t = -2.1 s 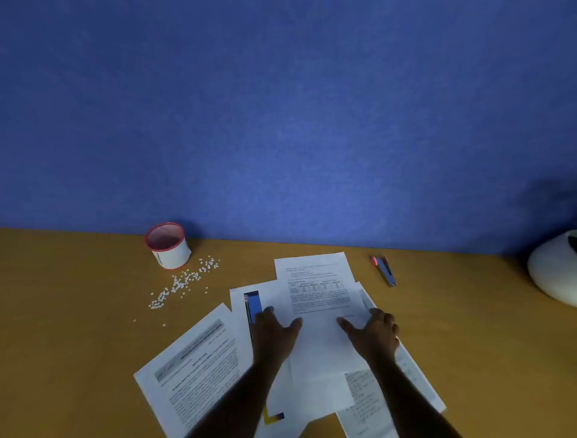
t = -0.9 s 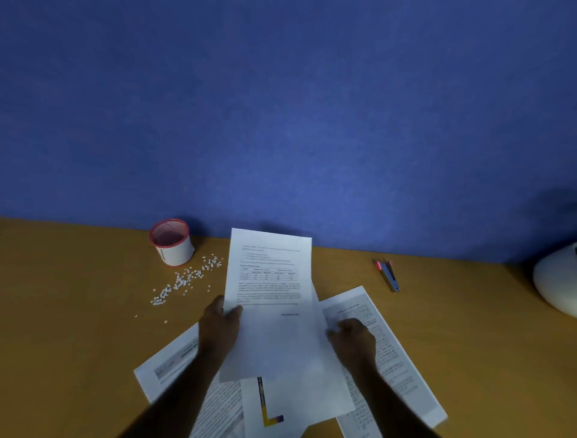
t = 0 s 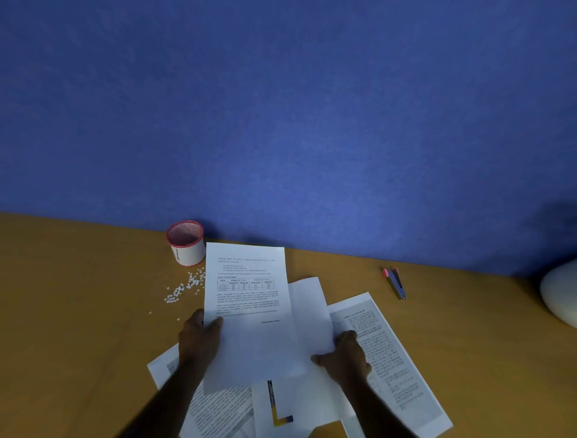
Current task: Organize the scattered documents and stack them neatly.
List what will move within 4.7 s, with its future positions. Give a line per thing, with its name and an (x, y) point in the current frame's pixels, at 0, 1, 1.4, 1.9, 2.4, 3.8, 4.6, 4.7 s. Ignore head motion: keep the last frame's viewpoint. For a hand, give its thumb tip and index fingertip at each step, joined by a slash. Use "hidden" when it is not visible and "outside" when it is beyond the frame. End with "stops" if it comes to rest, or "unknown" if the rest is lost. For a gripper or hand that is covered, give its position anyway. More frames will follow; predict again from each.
printed sheet with small table: (251, 316) (270, 311) hidden hidden hidden hidden hidden hidden
sheet with blue and yellow graphic: (274, 406) (336, 293) (303, 313) (297, 312) (287, 313) (268, 265) hidden hidden
two-column text sheet: (386, 368) (386, 368) (386, 368) (386, 368) (380, 356) (326, 301) (321, 338) (322, 339)
letterhead document with gray header: (216, 402) (216, 402) (216, 402) (216, 402) (216, 402) (216, 402) (227, 386) (225, 386)
left hand: (218, 318)/(213, 312) (253, 317)/(255, 306) (254, 296)/(269, 297) (263, 304)/(263, 305) (252, 305)/(252, 308) (278, 300)/(281, 309) (241, 340)/(209, 311) (239, 342)/(208, 310)
right hand: (310, 354)/(335, 339) (362, 302)/(358, 303) (336, 310)/(332, 311) (359, 339)/(390, 328) (363, 350)/(396, 337) (346, 297)/(340, 297) (360, 321)/(355, 316) (362, 321)/(357, 318)

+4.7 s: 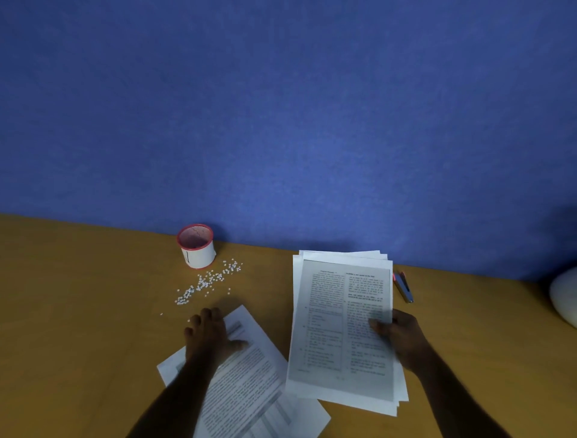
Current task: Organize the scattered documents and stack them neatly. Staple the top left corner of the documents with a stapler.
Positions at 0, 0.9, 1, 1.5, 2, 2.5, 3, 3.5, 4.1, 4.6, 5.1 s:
two-column text sheet: (344, 330) (348, 308) (350, 301) (347, 299) (363, 287) hidden hidden hidden hidden hidden hidden
letterhead document with gray header: (240, 384) (294, 363) (306, 354) (298, 342) (311, 319) (327, 281) (328, 286) (319, 289) (320, 286) (322, 281) (319, 274)
left hand: (248, 344)/(217, 312) (308, 298)/(301, 298) (315, 284)/(310, 282) (313, 267)/(306, 259) (303, 248)/(268, 211) (287, 265)/(284, 253) (295, 261)/(289, 249) (271, 253)/(282, 261) (272, 259)/(284, 268) (288, 232)/(293, 241) (305, 229)/(307, 239)
right hand: (371, 324)/(366, 321) (372, 308)/(371, 298) (360, 310)/(356, 301) (340, 320)/(327, 315) (345, 308)/(338, 300) (361, 297)/(357, 279) (360, 284)/(357, 269) (359, 280)/(354, 269) (356, 281)/(351, 270) (394, 267)/(376, 270) (399, 286)/(406, 276)

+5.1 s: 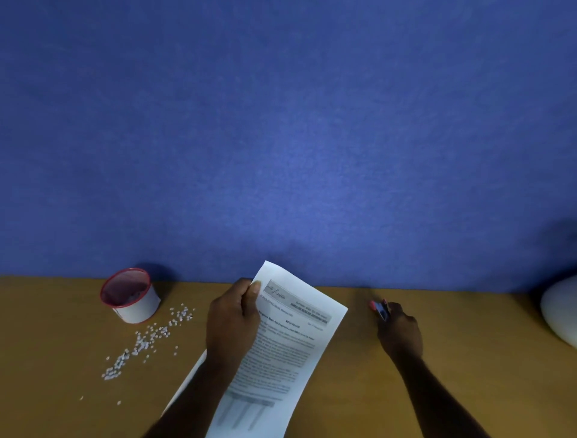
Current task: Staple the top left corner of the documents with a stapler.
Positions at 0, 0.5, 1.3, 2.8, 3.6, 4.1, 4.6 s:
letterhead document with gray header: (270, 357) (269, 363) (263, 410) (259, 414) (256, 413) (254, 404) (262, 378)
small pink and metal stapler: (381, 312) (375, 308) (336, 321) (302, 343) (297, 350) (346, 312) (377, 312)
left hand: (256, 281)/(261, 289) (263, 286)/(265, 293) (275, 317)/(271, 327) (286, 324)/(287, 327) (283, 318)/(284, 326) (265, 311)/(266, 320) (239, 299)/(247, 306)
right hand: (380, 319)/(388, 306) (371, 311)/(371, 304) (317, 323)/(316, 311) (286, 340)/(289, 328) (283, 343)/(289, 329) (332, 306)/(337, 299) (374, 312)/(379, 321)

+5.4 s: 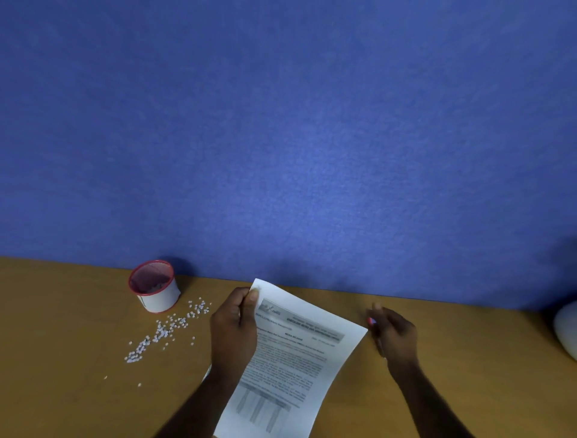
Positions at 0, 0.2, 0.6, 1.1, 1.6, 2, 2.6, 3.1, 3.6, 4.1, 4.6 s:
letterhead document with gray header: (281, 363) (285, 360) (289, 340) (324, 303) (298, 343) (304, 359) (298, 351) (313, 337) (327, 332) (286, 331) (285, 331)
left hand: (251, 291)/(260, 300) (247, 285)/(254, 299) (246, 271)/(234, 264) (319, 328)/(303, 291) (274, 305)/(281, 291) (259, 304)/(266, 288) (255, 298)/(258, 282) (315, 306)/(291, 275) (283, 296)/(295, 280) (259, 292)/(272, 293) (257, 287)/(270, 285)
right hand: (378, 304)/(369, 312) (369, 317)/(343, 318) (337, 323)/(325, 320) (305, 320)/(292, 302) (356, 270)/(391, 241) (352, 271)/(358, 252) (344, 290)/(337, 277) (318, 291)/(307, 289) (297, 315)/(290, 289) (366, 315)/(368, 316) (379, 349)/(380, 357)

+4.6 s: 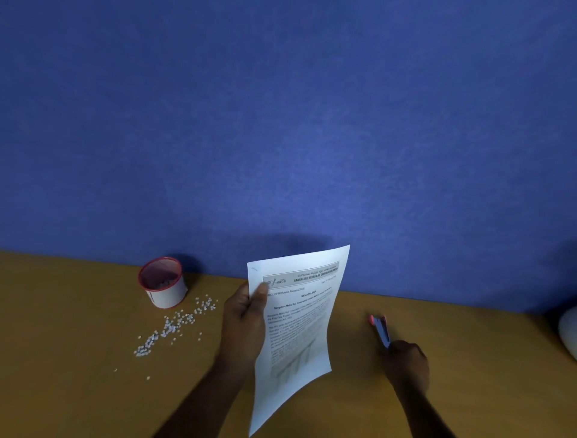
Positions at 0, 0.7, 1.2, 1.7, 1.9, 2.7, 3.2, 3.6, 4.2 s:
letterhead document with gray header: (292, 327) (281, 344) (279, 378) (279, 385) (276, 385) (278, 378) (270, 378) (267, 383) (264, 393)
small pink and metal stapler: (381, 331) (371, 335) (281, 357) (242, 366) (239, 364) (223, 353) (222, 366) (225, 364) (208, 356)
left hand: (265, 284)/(277, 282) (248, 302)/(259, 298) (241, 339)/(248, 328) (228, 352)/(241, 342) (222, 350)/(236, 343) (216, 357)/(226, 345) (209, 355)/(219, 350) (212, 358)/(219, 349) (212, 365)/(219, 356)
right hand: (382, 348)/(384, 356) (373, 315)/(359, 316) (269, 348)/(271, 355) (236, 354)/(234, 344) (234, 351)/(232, 341) (212, 354)/(214, 342) (213, 350)/(210, 346) (213, 350)/(213, 346) (213, 364)/(209, 352)

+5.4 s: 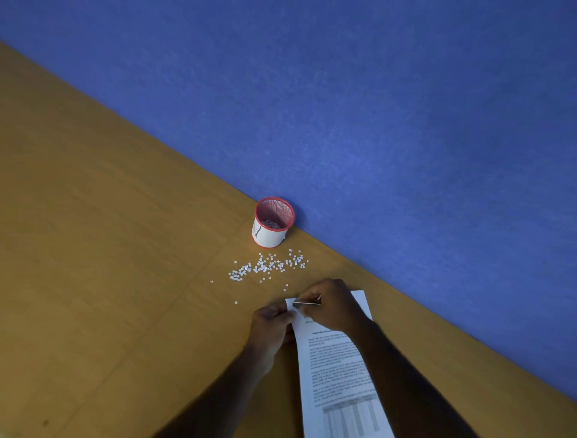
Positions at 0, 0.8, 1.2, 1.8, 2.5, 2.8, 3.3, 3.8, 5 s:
letterhead document with gray header: (337, 363) (350, 368) (376, 375) (415, 396) (423, 400) (424, 403) (429, 407) (431, 407) (418, 384)
small pink and metal stapler: (308, 303) (383, 317) (438, 354) (501, 355) (555, 366) (519, 356) (483, 360) (478, 357) (546, 355)
left hand: (294, 316)/(302, 310) (304, 316)/(314, 312) (353, 314)/(358, 311) (408, 332)/(412, 325) (424, 336)/(432, 333) (431, 339)/(439, 336) (453, 338)/(457, 327) (459, 340)/(459, 326) (430, 311)/(435, 309)
right hand: (295, 303)/(299, 301) (379, 304)/(376, 305) (435, 343)/(433, 341) (540, 398)/(487, 351) outside/(515, 323) (498, 366)/(483, 321) (462, 360)/(452, 323) (461, 358)/(457, 341) (556, 334)/(539, 331)

